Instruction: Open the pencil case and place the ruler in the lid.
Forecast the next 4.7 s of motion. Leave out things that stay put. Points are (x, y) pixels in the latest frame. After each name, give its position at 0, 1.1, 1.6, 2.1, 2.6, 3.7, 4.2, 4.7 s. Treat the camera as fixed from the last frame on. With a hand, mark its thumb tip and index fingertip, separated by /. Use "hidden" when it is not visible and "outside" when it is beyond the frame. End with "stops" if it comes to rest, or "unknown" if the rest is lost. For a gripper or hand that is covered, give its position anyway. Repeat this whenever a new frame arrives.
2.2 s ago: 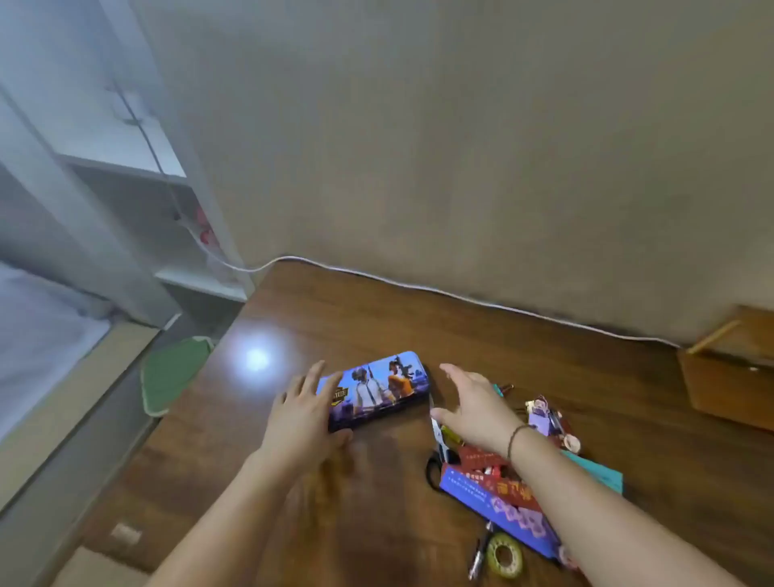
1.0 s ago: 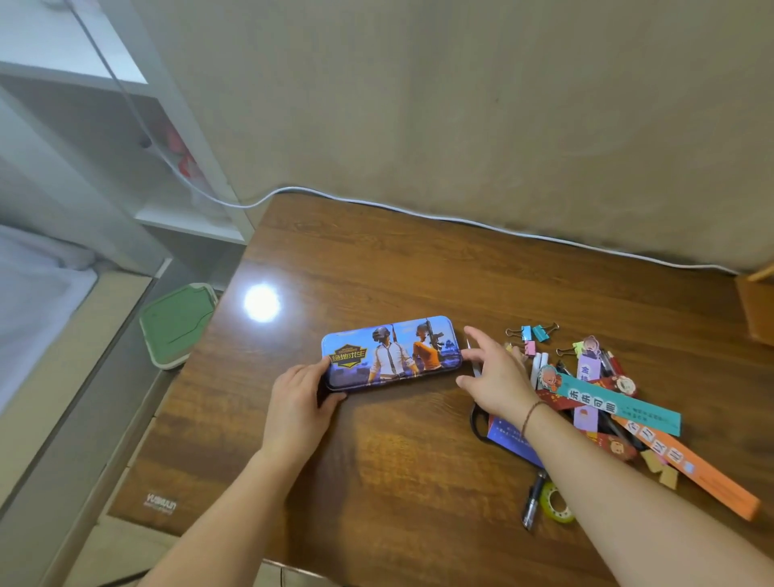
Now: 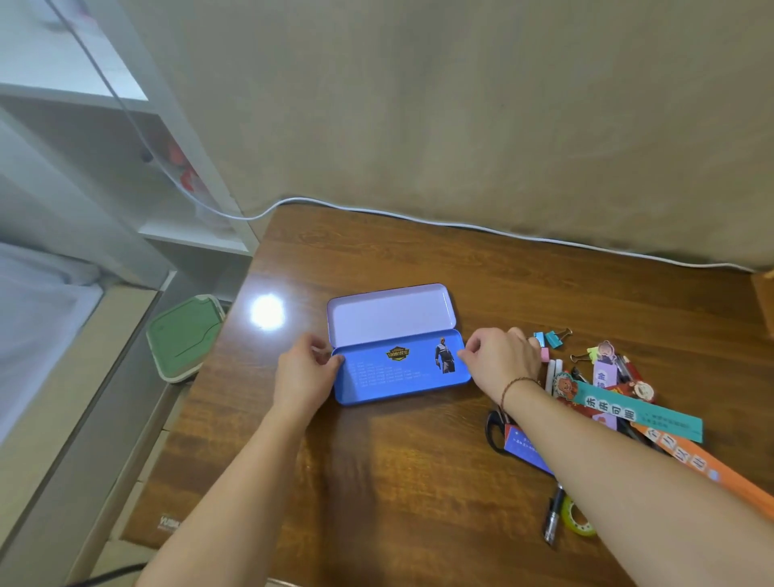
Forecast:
blue inner tray: (402, 368) (401, 448) (400, 441) stops
teal bookmark: (630, 408) (630, 408) (601, 400) (578, 425) (541, 458) (497, 442) (467, 397) (483, 422)
orange bookmark: (708, 467) (708, 467) (708, 467) (708, 467) (705, 455) (549, 448) (519, 421) (535, 425)
blue bookmark: (530, 450) (530, 450) (530, 450) (530, 450) (530, 450) (534, 459) (584, 455) (499, 444)
left hand: (337, 353)/(329, 351) (327, 434)/(319, 443) (427, 414)/(423, 414) (631, 439)/(632, 453) (624, 446)/(629, 449) (559, 453)/(558, 422) (518, 411)/(519, 399) (539, 460)/(536, 440)
right hand: (459, 342)/(467, 353) (469, 419)/(474, 428) (627, 405)/(635, 385) (650, 446)/(659, 457) (721, 495)/(738, 489) (645, 503)/(657, 520) (750, 458)/(750, 461) (642, 420)/(636, 426)

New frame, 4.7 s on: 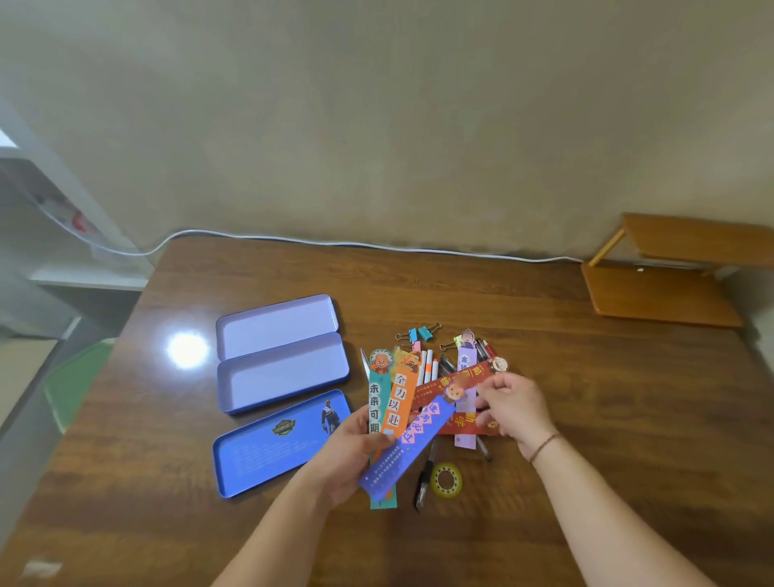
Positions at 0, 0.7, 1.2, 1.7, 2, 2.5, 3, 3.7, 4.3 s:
teal bookmark: (380, 419) (367, 455) (365, 452) (365, 510) (359, 522) (386, 496) (363, 508) (371, 510) (399, 493)
orange bookmark: (397, 405) (376, 416) (371, 399) (380, 415) (360, 418) (367, 401) (360, 408) (356, 404) (350, 387)
blue bookmark: (410, 442) (395, 438) (391, 421) (393, 441) (379, 441) (389, 409) (378, 414) (361, 503) hidden
red bookmark: (457, 422) (446, 424) (481, 432) (403, 441) (387, 448) (398, 414) (384, 420) hidden hidden
dark red bookmark: (455, 385) (455, 385) (455, 385) (460, 379) (455, 384) (422, 420) (393, 427) (367, 424) (370, 432)
lilac bookmark: (467, 390) (467, 390) (467, 390) (467, 390) (467, 390) (467, 390) (466, 390) (470, 388) (378, 414)
left hand: (398, 435)/(399, 418) (404, 448)/(397, 438) (394, 423)/(397, 412) (403, 460)/(399, 438) (383, 453)/(380, 439) (382, 416)/(398, 420) (383, 434)/(384, 417) (379, 418)/(388, 415) (379, 398)/(392, 383)
right hand: (482, 388)/(477, 393) (490, 418)/(494, 432) (526, 380)/(525, 377) (475, 365)/(484, 375) (491, 367)/(505, 367) (476, 351)/(476, 355) (467, 402)/(485, 417) (475, 401)/(470, 415) (392, 428)/(405, 436)

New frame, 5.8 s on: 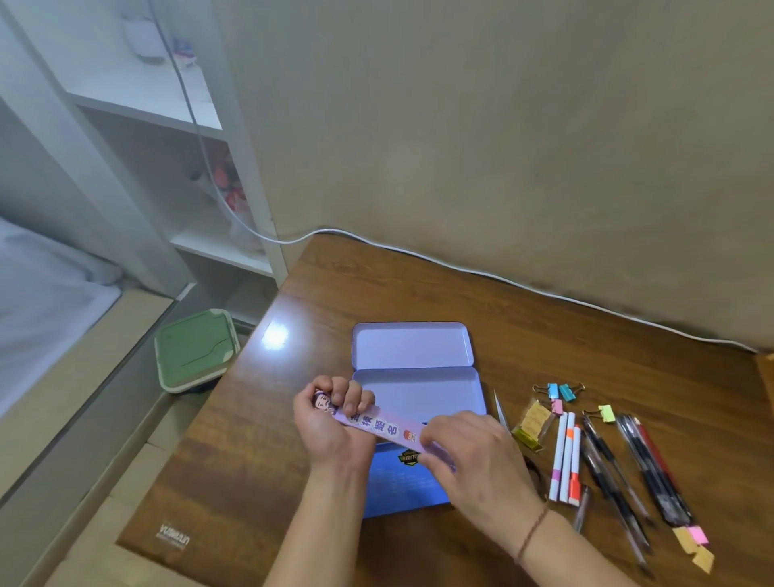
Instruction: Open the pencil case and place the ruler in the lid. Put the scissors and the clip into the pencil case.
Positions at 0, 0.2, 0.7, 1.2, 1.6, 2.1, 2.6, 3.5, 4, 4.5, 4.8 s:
lilac bookmark: (381, 427) (392, 406) (408, 388) (413, 375) (422, 374) (427, 385) (426, 387) (448, 382) stops
black-handled scissors: (508, 436) (508, 436) (508, 436) (508, 436) (508, 436) (514, 434) (533, 399) (405, 373) (392, 397) (398, 401) (399, 398)
left hand: (328, 383)/(331, 394) (335, 376)/(338, 365) (373, 402)/(370, 363) (373, 396)/(375, 366) (373, 397)/(374, 364) (374, 405)/(377, 374) (372, 407)/(378, 373) (386, 382)/(393, 395) (407, 442)/(388, 363) (403, 437)/(392, 369) (402, 441)/(396, 371)
right hand: (415, 464)/(425, 455) (436, 432)/(441, 427) (438, 398)/(441, 396) (444, 379)/(453, 374) (512, 420)/(512, 419) (495, 414)/(509, 418) (531, 363)/(526, 385) (419, 375)/(417, 374) (414, 393)/(405, 391) (402, 425)/(411, 409) (405, 429)/(404, 390)

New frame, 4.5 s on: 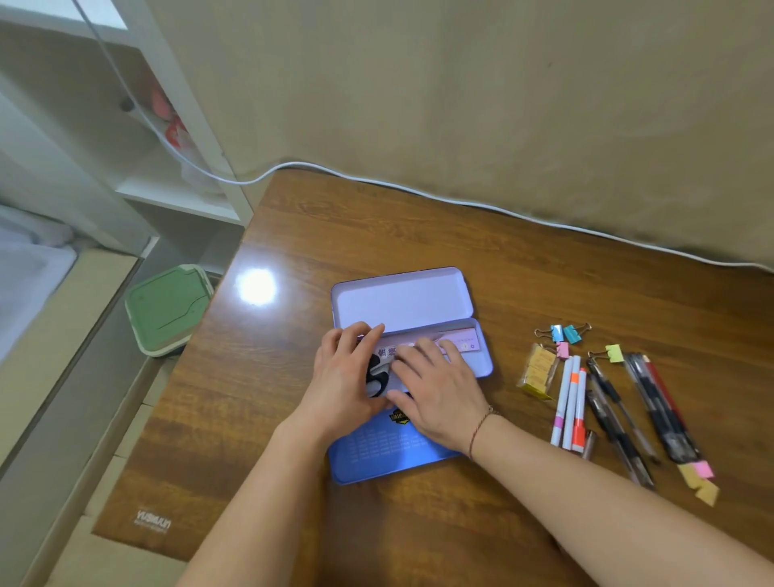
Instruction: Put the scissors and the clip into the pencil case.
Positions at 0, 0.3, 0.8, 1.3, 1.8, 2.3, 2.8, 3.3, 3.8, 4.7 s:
blue tin pencil case: (408, 329) (408, 329) (424, 337) (454, 371) (458, 378) stops
blue inner tray: (405, 433) (405, 433) (424, 444) (460, 487) (452, 484) stops
black-handled scissors: (385, 366) (386, 361) (416, 359) (455, 399) (457, 433) stops
teal binder clip: (572, 333) (572, 333) (572, 333) (572, 333) (574, 336) (607, 333) (559, 392) (523, 387) stops
pink binder clip: (562, 350) (562, 350) (562, 350) (562, 350) (562, 350) (562, 350) hidden hidden hidden (556, 367)
left hand: (394, 398)/(377, 325) (393, 402)/(383, 327) (421, 413)/(411, 333) (457, 454)/(439, 361) (533, 351)/(513, 313) (481, 373)/(479, 345) (437, 396)/(443, 398) (448, 407)/(447, 395) (463, 411)/(459, 393) (480, 452)/(480, 394)
right hand: (391, 387)/(402, 367) (396, 391)/(393, 346) (470, 424)/(461, 383) (512, 453)/(507, 419) (572, 337)/(567, 309) (599, 330)/(586, 327) (557, 385)/(559, 385) (524, 376)/(522, 382) (509, 390)/(513, 381) (553, 362)/(552, 356)

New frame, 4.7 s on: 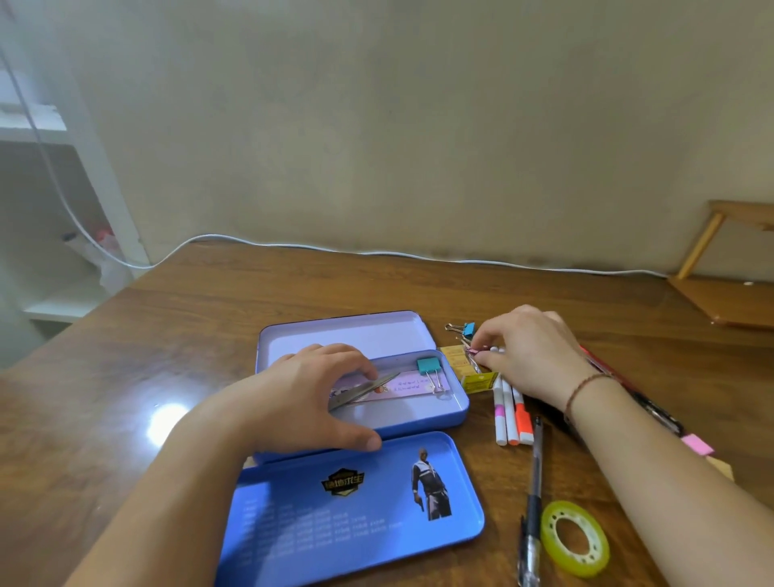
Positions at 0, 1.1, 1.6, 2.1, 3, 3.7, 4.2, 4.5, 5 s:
pink binder clip: (475, 355) (443, 404) stops
yellow binder clip: (539, 341) (539, 341) (539, 341) (512, 306) (399, 409) (410, 412) (410, 411) (411, 410) (416, 406)
light blue binder clip: (469, 330) (469, 330) (469, 330) (469, 330) (466, 332) (497, 345) (461, 326) (450, 333) (432, 345)
left hand: (381, 444)/(380, 379) (379, 443)/(380, 381) (377, 442)/(381, 376) (380, 443)/(383, 376) (401, 436)/(403, 384) (424, 447)/(423, 404) (427, 448)/(429, 402) (430, 452)/(424, 408) (427, 449)/(426, 389)
right hand: (468, 345)/(466, 342) (423, 390)/(419, 387) (535, 320)/(508, 298) (505, 303)/(503, 295) (467, 318)/(451, 321) (502, 345)/(473, 341) (454, 321)/(445, 314) (422, 338)/(413, 340) (434, 330)/(420, 335)

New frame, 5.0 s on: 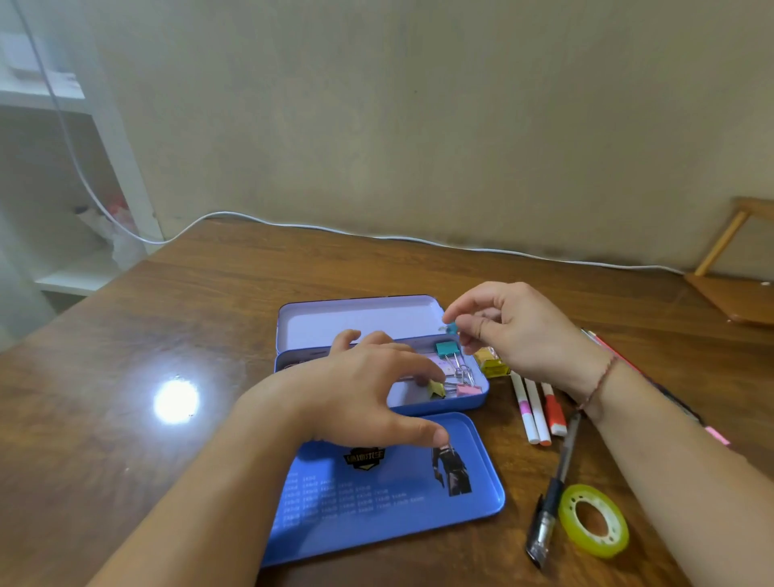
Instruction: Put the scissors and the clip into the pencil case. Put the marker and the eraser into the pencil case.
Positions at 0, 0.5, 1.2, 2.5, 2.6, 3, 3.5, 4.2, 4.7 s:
light blue binder clip: (452, 329) (423, 369) (430, 345) (439, 361) stops
white marker with orange cap: (553, 407) (553, 407) (553, 407) (553, 407) (553, 407) (561, 386) (409, 309) (317, 357) (334, 360)
left hand: (451, 428)/(448, 371) (408, 364)/(412, 362) (387, 380)/(413, 368) (402, 370)/(421, 357) (364, 343)/(383, 326) (307, 354)/(318, 345) (308, 363)/(320, 349) (299, 347)/(309, 349) (315, 355)/(311, 351)
right hand: (456, 313)/(443, 318) (440, 347)/(422, 345) (423, 334)/(425, 329) (578, 332)/(574, 326) (548, 357)/(554, 358) (530, 381)/(558, 391) (431, 315)/(432, 327) (353, 346)/(352, 343) (476, 317)/(482, 320)

